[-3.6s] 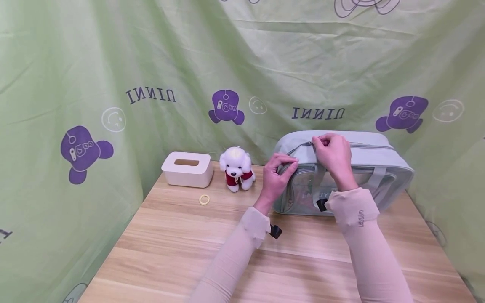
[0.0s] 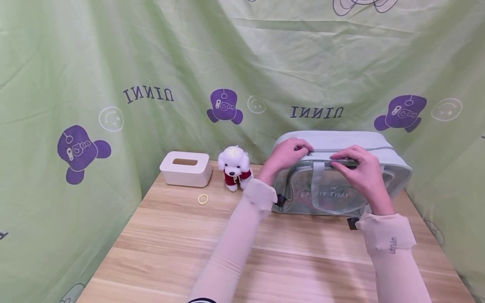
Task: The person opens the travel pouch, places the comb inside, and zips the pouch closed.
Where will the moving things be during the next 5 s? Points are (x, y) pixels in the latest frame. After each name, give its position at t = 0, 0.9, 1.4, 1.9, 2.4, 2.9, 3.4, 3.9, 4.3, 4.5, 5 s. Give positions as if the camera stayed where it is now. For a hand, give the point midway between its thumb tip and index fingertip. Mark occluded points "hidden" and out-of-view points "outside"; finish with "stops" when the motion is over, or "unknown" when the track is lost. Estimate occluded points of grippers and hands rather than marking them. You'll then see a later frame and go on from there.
left hand: (312, 149) (308, 152) (308, 149) (306, 146) (304, 141) (298, 139) (291, 140) (282, 144) (282, 146) stops

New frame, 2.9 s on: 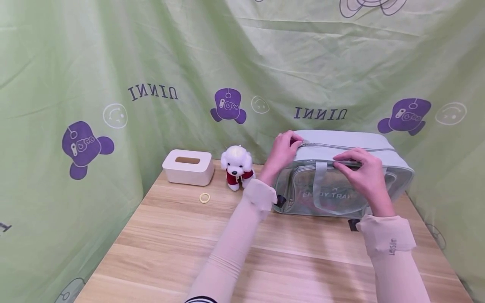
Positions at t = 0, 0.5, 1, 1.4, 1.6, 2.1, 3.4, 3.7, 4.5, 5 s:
left hand: (302, 140) (295, 141) (285, 144) (286, 147) (289, 146) (289, 147) (287, 147) (288, 144) (289, 151) (289, 151)

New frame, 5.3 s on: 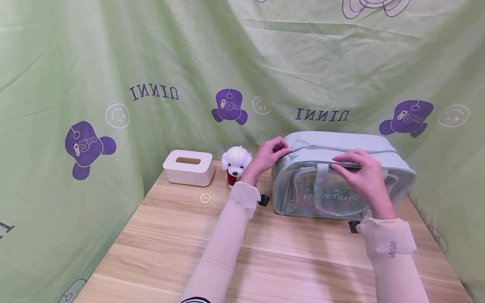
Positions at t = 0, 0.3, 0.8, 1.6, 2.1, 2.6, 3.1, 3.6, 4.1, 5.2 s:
left hand: (290, 150) (291, 150) (290, 150) (278, 151) (274, 156) (277, 158) (278, 158) (276, 160) (276, 168) (278, 168)
right hand: (336, 164) (334, 162) (334, 162) (335, 161) (335, 162) (322, 161) (299, 162) (300, 162) (303, 159) (302, 156)

